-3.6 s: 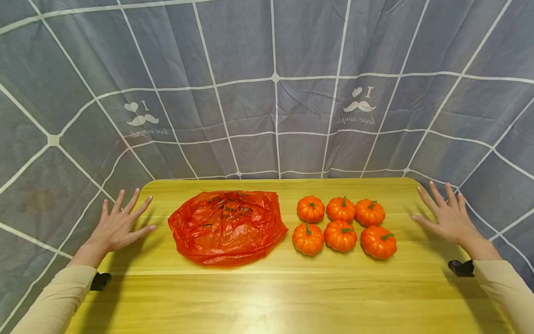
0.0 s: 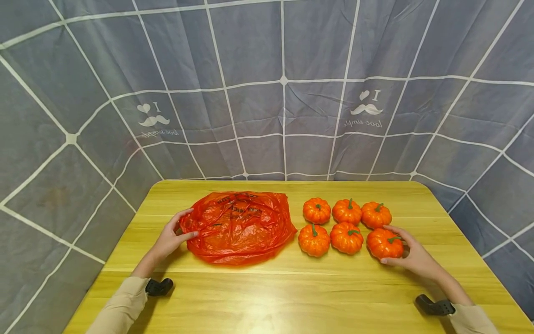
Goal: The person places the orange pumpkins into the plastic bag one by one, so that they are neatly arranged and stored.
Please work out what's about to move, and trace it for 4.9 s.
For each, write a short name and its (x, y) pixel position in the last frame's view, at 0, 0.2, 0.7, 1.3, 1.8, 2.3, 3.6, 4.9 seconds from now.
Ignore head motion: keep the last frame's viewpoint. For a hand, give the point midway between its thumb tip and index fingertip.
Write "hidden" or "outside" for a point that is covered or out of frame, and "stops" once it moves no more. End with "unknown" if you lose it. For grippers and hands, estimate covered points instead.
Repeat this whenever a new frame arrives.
small orange pumpkin: (385, 244) (385, 245) (386, 242) (390, 234) (382, 225) (365, 216) (277, 214) (232, 203)
right hand: (381, 243) (381, 244) (382, 242) (388, 234) (380, 226) (363, 215) (273, 214) (227, 202)

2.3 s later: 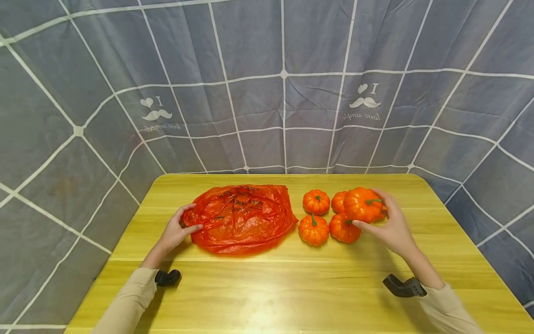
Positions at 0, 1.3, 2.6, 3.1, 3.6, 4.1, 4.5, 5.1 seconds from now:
small orange pumpkin: (363, 206) (279, 204) (234, 196) (222, 197) (215, 202) stops
right hand: (361, 205) (274, 205) (229, 195) (217, 197) (211, 202) stops

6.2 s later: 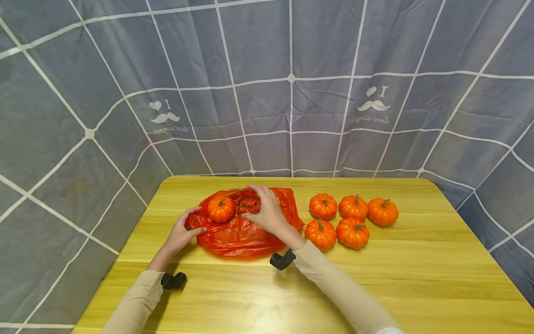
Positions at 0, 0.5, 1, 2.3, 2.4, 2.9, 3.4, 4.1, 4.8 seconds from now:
right hand: (241, 201) (259, 198) (286, 197) (371, 203) (377, 203) (388, 202) (387, 206) (382, 209) (382, 210)

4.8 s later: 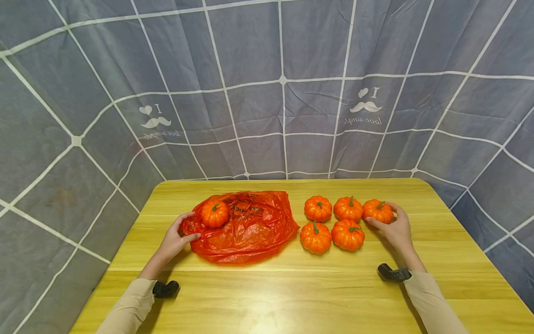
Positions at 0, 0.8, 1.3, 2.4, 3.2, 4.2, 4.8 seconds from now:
small orange pumpkin: (378, 212) (381, 213) (379, 208) (325, 202) (278, 197) (247, 202) (242, 204)
right hand: (377, 211) (380, 211) (378, 207) (325, 200) (275, 195) (243, 200) (238, 202)

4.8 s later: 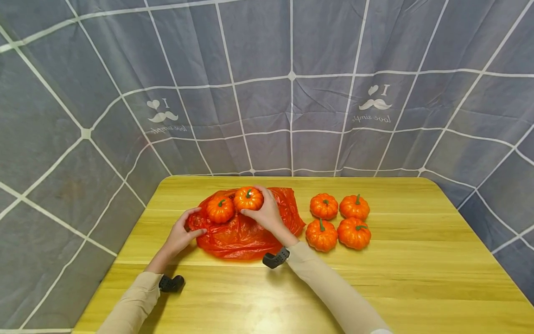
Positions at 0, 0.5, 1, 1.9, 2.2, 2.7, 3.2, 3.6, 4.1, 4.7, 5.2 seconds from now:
right hand: (245, 198) (244, 200) (244, 202) (244, 205) (246, 206) (253, 207) (267, 205) (285, 203) (317, 200) (350, 208) (364, 218)

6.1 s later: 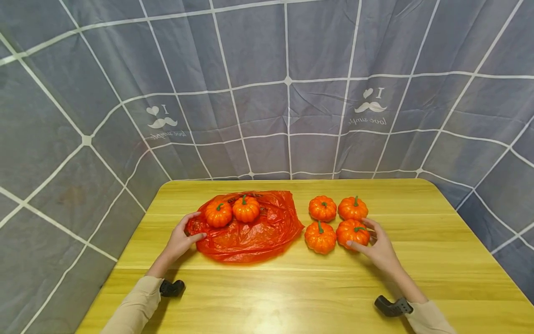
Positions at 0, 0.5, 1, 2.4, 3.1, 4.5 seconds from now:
small orange pumpkin: (353, 234) (352, 233) (353, 235) (332, 207) (298, 203) (269, 203)
right hand: (353, 230) (352, 233) (353, 234) (331, 207) (297, 204) (267, 202)

